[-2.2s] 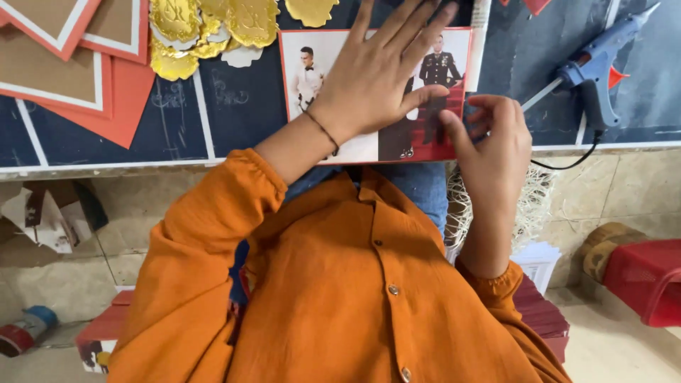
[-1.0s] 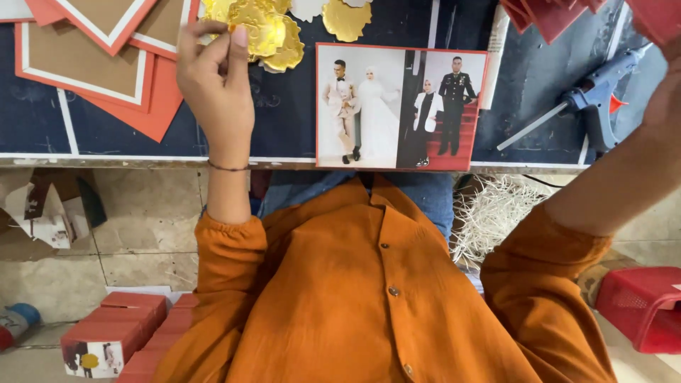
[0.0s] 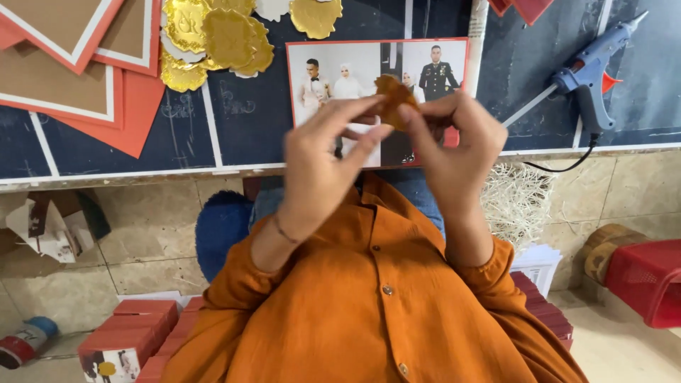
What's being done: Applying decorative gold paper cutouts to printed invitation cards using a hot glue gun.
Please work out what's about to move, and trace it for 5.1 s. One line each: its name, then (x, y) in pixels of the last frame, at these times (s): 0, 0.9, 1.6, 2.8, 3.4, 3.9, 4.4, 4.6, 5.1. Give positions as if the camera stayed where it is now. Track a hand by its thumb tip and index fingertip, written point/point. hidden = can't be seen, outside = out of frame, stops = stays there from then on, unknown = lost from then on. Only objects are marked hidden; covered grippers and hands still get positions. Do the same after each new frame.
blue hot glue gun: (592, 61) (627, 81) (460, 159) (452, 160) (578, 59) (562, 69) stops
gold paper cutout with white back: (395, 102) (389, 109) (385, 127) (362, 110) (368, 96) (377, 99) (393, 98) (385, 101) (382, 106)
left hand: (375, 125)/(371, 97) (380, 117)/(369, 123) (380, 134)/(372, 134) (354, 119)/(344, 125) (352, 112)/(346, 96) (368, 113)/(365, 113) (368, 105)/(360, 104) (366, 111)/(354, 121) (364, 114)/(351, 125)
right hand: (403, 105)/(418, 117) (576, 124)/(583, 102) (440, 174)/(467, 167) (434, 171)/(467, 172) (568, 106)/(591, 70) (385, 121)/(392, 115) (411, 106)/(410, 109) (401, 109)/(408, 110) (398, 112)/(407, 121)

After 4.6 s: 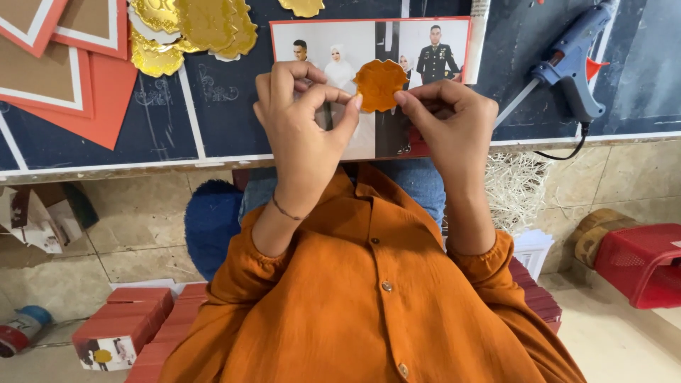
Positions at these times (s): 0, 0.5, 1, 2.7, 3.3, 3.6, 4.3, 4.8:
red-bordered photo invitation card: (370, 89) (370, 89) (370, 89) (370, 89) (376, 88) (389, 97) hidden hidden
gold paper cutout with white back: (380, 85) (377, 90) (376, 92) hidden (383, 88) (392, 96) hidden hidden
gold paper cutout with white back: (206, 19) (206, 19) (206, 19) (206, 19) (206, 19) (202, 14) (201, 24) (305, 92)
left hand: (360, 96)/(346, 107) (357, 99)/(343, 111) (356, 102)/(341, 115) (501, 58)/outside (262, 52)/(234, 6) (211, 25)/(156, 4) (179, 40)/(187, 33) (291, 94)/(283, 96)
right hand: (397, 94)/(404, 95) (393, 97)/(403, 107) (393, 99)/(405, 113) (483, 99)/(487, 93) (446, 98)/(466, 104) (472, 110)/(476, 113) outside (326, 116)/(335, 77)

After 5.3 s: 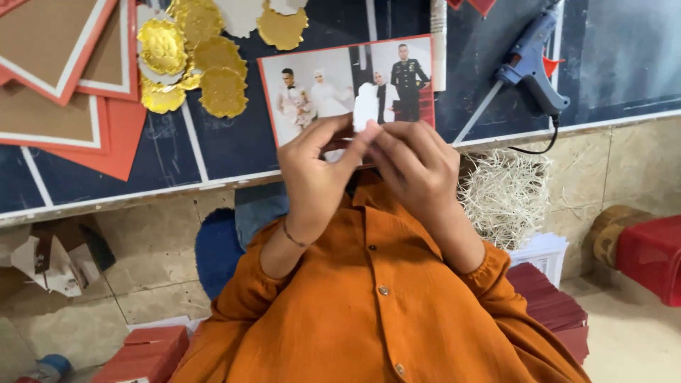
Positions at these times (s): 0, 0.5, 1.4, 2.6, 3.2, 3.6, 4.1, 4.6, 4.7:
blue hot glue gun: (528, 53) (535, 49) (439, 154) (434, 157) (551, 54) (541, 52) stops
gold paper cutout with white back: (366, 107) (371, 114) (367, 126) (346, 118) (336, 107) (348, 114) (366, 101) (360, 106) (360, 107)
left hand: (370, 128)/(357, 120) (359, 124)/(357, 126) (360, 133)/(350, 138) (337, 128)/(331, 135) (325, 123)/(321, 109) (332, 122)/(332, 128) (335, 109)/(327, 107) (340, 111)/(331, 119) (342, 111)/(332, 120)
right hand: (375, 137)/(374, 132) (529, 87)/(551, 62) (421, 163)/(445, 162) (415, 166)/(450, 168) (529, 88)/(562, 71) (379, 136)/(395, 117) (390, 108)/(391, 110) (380, 112)/(385, 118) (380, 114)/(385, 120)

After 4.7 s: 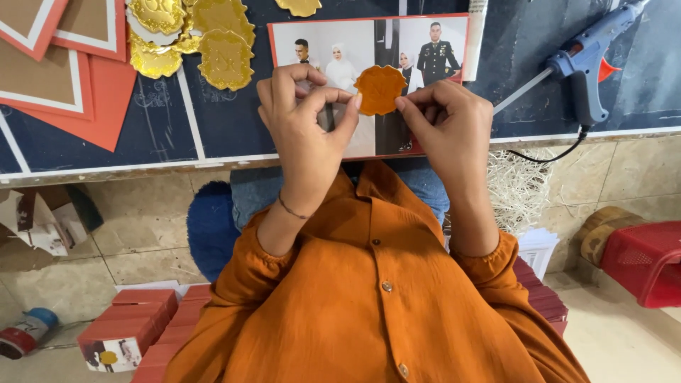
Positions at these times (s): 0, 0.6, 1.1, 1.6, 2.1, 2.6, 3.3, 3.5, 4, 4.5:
red-bordered photo invitation card: (369, 87) (369, 87) (369, 87) (369, 87) (369, 87) (369, 87) (377, 84) (396, 92) hidden hidden
gold paper cutout with white back: (380, 90) (377, 91) (376, 91) (375, 91) hidden hidden (381, 82) (394, 89) hidden hidden
gold paper cutout with white back: (225, 60) (225, 60) (225, 60) (225, 60) (225, 60) (225, 60) (225, 60) (225, 60) (219, 68) (245, 60)
left hand: (359, 93)/(348, 103) (358, 94)/(343, 104) (358, 94)/(342, 108) (356, 92)/(342, 110) (426, 36)/outside (490, 150)/outside (210, 34)/(180, 5) (210, 51)/(177, 33) (259, 69)/(197, 54) (228, 81)/(221, 73)
right hand: (399, 100)/(405, 107) (397, 101)/(407, 111) (396, 101)/(409, 114) (396, 102)/(416, 85) (415, 107)/(411, 79) (498, 106)/(503, 89) (428, 106)/(464, 101) (453, 115)/(491, 113) (600, 56)/(620, 30) (572, 95)/(603, 61)

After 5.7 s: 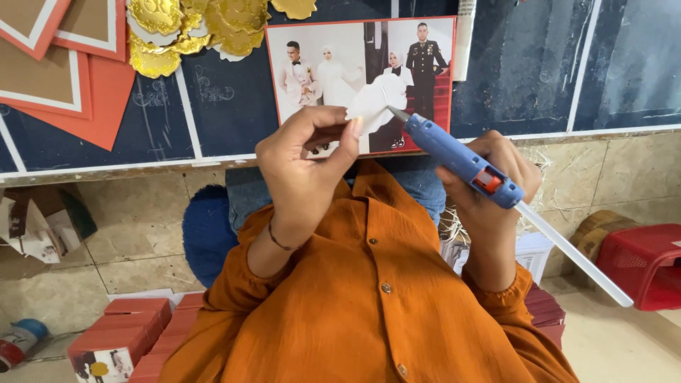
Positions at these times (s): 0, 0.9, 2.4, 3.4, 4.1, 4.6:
blue hot glue gun: (458, 157) (456, 152) (552, 51) stops
gold paper cutout with white back: (376, 103) (361, 97) (376, 86) (370, 91) (367, 91) hidden
left hand: (357, 124)/(349, 119) (343, 117)/(334, 112) (359, 92)/(345, 94) (354, 97)/(338, 111) (355, 97)/(332, 113) unknown
right hand: (438, 168)/(465, 162) (437, 163)/(467, 163) (394, 92)/(394, 92) (384, 99)/(394, 105) (382, 100)/(400, 99) (447, 75)/(446, 63)

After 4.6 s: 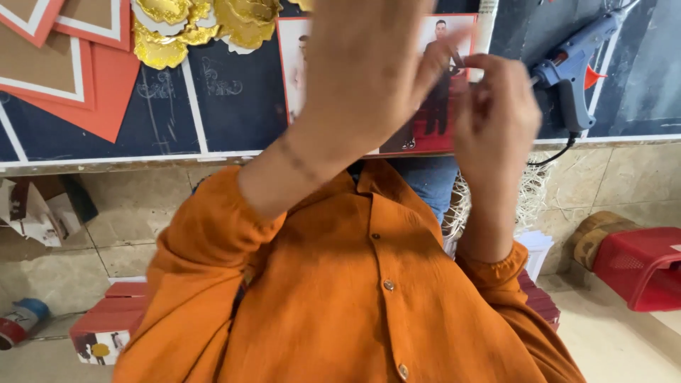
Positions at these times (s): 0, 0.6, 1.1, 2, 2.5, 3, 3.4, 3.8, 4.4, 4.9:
blue hot glue gun: (572, 55) (572, 55) (572, 55) (573, 51) (575, 62) (630, 67) (526, 91) (485, 142) (468, 140) (454, 153)
red-bordered photo invitation card: (376, 87) (376, 87) (403, 97) hidden hidden hidden hidden hidden hidden hidden
gold paper cutout with white back: hidden hidden hidden outside (249, 4) outside (359, 79) (387, 91) (391, 98) (362, 73)
right hand: (465, 78)/(464, 65) (451, 107)/(466, 102) (493, 116)/(500, 117) (554, 104)/(592, 69) (563, 101)/(593, 78) (594, 116)/(612, 100) (504, 123)/(512, 102) (469, 165)/(467, 145) (454, 159)/(469, 155) (441, 169)/(464, 170)

